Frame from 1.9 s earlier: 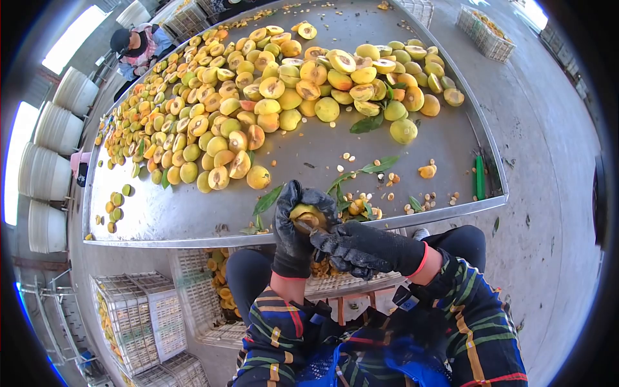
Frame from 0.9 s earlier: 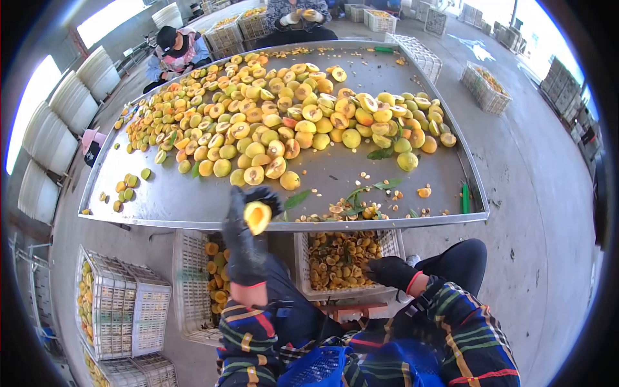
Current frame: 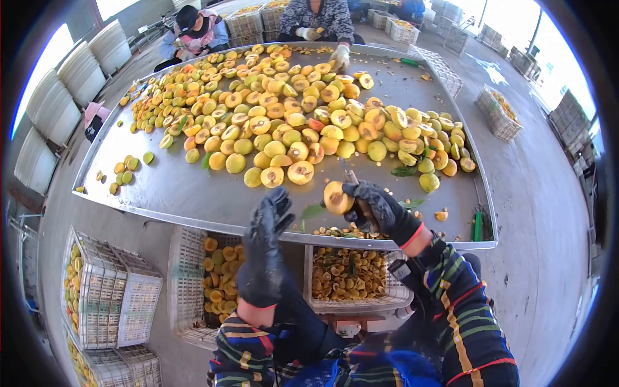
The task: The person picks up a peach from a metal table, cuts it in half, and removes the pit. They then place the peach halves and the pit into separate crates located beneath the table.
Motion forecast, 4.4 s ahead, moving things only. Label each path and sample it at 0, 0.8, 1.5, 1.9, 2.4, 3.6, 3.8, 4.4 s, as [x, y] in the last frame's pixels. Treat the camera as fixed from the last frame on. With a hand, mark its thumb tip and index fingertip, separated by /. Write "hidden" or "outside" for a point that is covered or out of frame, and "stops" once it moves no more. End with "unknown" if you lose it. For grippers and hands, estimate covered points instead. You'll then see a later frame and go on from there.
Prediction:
pitting knife with wooden handle: [352, 178] [387, 218] [369, 225] [369, 228] [385, 229] [391, 244] [394, 245] [392, 240]
golden peach half: [338, 197] [356, 216] [355, 219] [356, 222] [360, 227] [374, 231] [374, 231] [371, 236]
left hand: [259, 206]/[278, 193] [349, 195]/[370, 189] [346, 199]/[365, 195] [359, 200]/[368, 201] [369, 207]/[370, 212] [386, 207]/[393, 217] [384, 211]/[393, 215] [376, 206]/[395, 221]
right hand: [349, 185]/[338, 195] [389, 229]/[388, 225] [369, 235]/[368, 232] [369, 244]/[367, 239] [391, 232]/[383, 245] [396, 246]/[385, 246] [398, 249]/[386, 246] [400, 255]/[384, 249]

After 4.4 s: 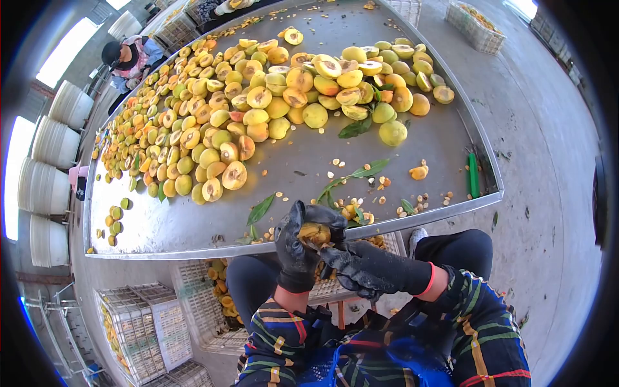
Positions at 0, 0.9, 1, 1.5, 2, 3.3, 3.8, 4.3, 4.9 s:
pitting knife with wooden handle: [323, 247] [333, 264] [342, 272] [391, 181] [399, 128] [346, 176] [338, 185] [319, 210] [306, 219]
golden peach half: [313, 234] [303, 230] [283, 233] [173, 294] hidden hidden hidden hidden hidden
yellow-green peach half: [393, 133] [393, 133] [393, 133] [393, 133] [382, 127] [319, 204] [316, 205] [297, 207] [293, 212]
peach pit with yellow flesh: hidden [322, 261] [330, 271] hidden hidden hidden hidden hidden hidden
left hand: [294, 208]/[327, 218] [286, 204]/[312, 208] [252, 209]/[278, 205] [158, 282]/[168, 278] [201, 244]/[213, 222] [322, 204]/[325, 185] [299, 194]/[312, 176] [262, 195]/[297, 175] [260, 198]/[289, 182]
right hand: [333, 267]/[317, 258] [338, 282]/[332, 267] [343, 288]/[339, 269] [381, 197]/[383, 173] [378, 140]/[390, 140] [329, 190]/[329, 193] [327, 204]/[328, 179] [325, 230]/[323, 207] [311, 237]/[313, 218]

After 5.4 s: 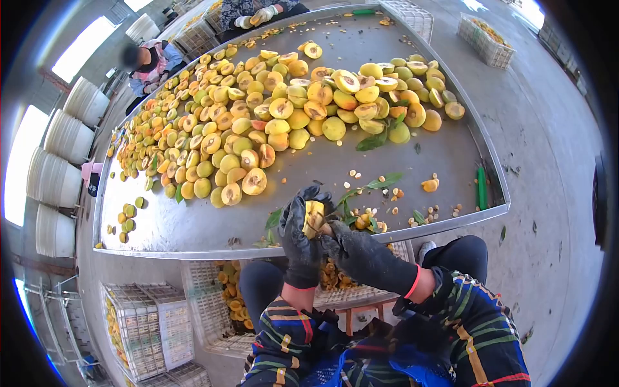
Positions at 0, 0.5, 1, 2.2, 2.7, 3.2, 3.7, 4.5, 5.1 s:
pitting knife with wooden handle: [325, 228] [332, 232] [339, 225] [338, 226] [335, 234] [340, 240] [376, 269] [329, 192] [288, 130]
yellow-green peach half: [312, 219] [327, 215] [332, 210] [342, 212] [340, 217] [331, 218] [218, 279] hidden hidden
orange peach half: [315, 110] [315, 110] [315, 110] [315, 110] [315, 110] [315, 110] [315, 110] [314, 110] [299, 148]
peach pit with yellow flesh: [316, 221] hidden hidden hidden hidden [328, 239] hidden hidden hidden
left hand: [309, 208]/[309, 192] [311, 201]/[325, 197] [316, 201]/[330, 199] [332, 201]/[340, 196] [315, 199]/[343, 196] [309, 206]/[333, 193] [189, 258]/[210, 230] [260, 239]/[268, 221] [234, 227]/[244, 210]
right hand: [329, 244]/[330, 230] [338, 241]/[330, 233] [347, 235]/[344, 224] [350, 247]/[340, 233] [349, 249]/[350, 246] [354, 256]/[339, 236] [374, 291]/[371, 265] [307, 112]/[315, 92] [281, 162]/[295, 148]

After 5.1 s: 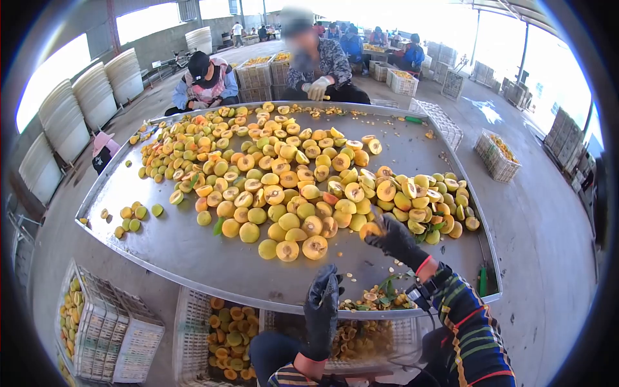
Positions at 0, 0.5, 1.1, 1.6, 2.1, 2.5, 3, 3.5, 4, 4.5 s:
pitting knife with wooden handle: [378, 216] [408, 279] [432, 261] [425, 272] [404, 292] [415, 282] [402, 287] [390, 291] [398, 296] [397, 300]
orange peach half: [370, 231] [383, 289] [377, 283] [384, 281] [389, 281] [373, 280] [380, 282] [373, 284] [378, 286] [381, 289]
peach pit with orange flesh: hidden hidden [384, 282] [397, 281] [390, 281] [385, 281] [394, 281] [386, 284] [389, 289] [392, 292]
left hand: [330, 283]/[335, 271] [379, 287]/[393, 277] [366, 267]/[386, 263] [383, 266]/[402, 261] [389, 272]/[404, 269] [371, 267]/[388, 262] [380, 267]/[397, 264] [373, 270]/[387, 264] [391, 276]/[391, 270] [388, 271]/[396, 272]
right hand: [367, 239]/[376, 231] [392, 298]/[400, 268] [418, 268]/[418, 258] [416, 282]/[417, 271] [402, 295]/[407, 277] [415, 292]/[410, 288] [402, 297]/[402, 294] [389, 302]/[390, 296] [398, 306]/[397, 302] [398, 307]/[393, 310]

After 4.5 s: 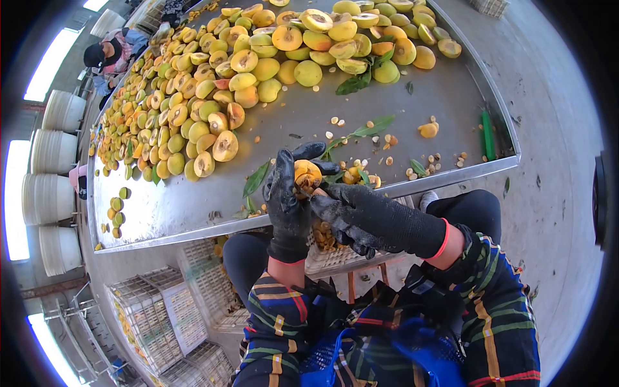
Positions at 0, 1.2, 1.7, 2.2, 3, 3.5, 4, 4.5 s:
pitting knife with wooden handle: [318, 193] [325, 203] [330, 209] [339, 258] [357, 69] [335, 69] [349, 157] [339, 158]
orange peach half: [306, 175] [317, 179] [325, 189] [318, 200] hidden hidden hidden hidden
yellow peach half: [343, 49] [343, 49] [343, 49] [343, 49] [343, 49] [320, 75] [301, 182] [313, 176]
peach pit with orange flesh: [305, 183] hidden hidden [326, 252] hidden hidden hidden hidden
left hand: [277, 156]/[310, 146] [302, 162]/[323, 157] [292, 164]/[335, 166] [288, 172]/[336, 173] [166, 261]/[170, 253] [241, 172]/[273, 153] [267, 165]/[302, 144] [282, 157]/[321, 147]
right hand: [317, 206]/[319, 208] [338, 212]/[319, 209] [344, 215]/[327, 216] [349, 275]/[341, 270] [347, 88]/[356, 61] [320, 94]/[321, 68] [334, 182]/[340, 144] [332, 173]/[336, 145]

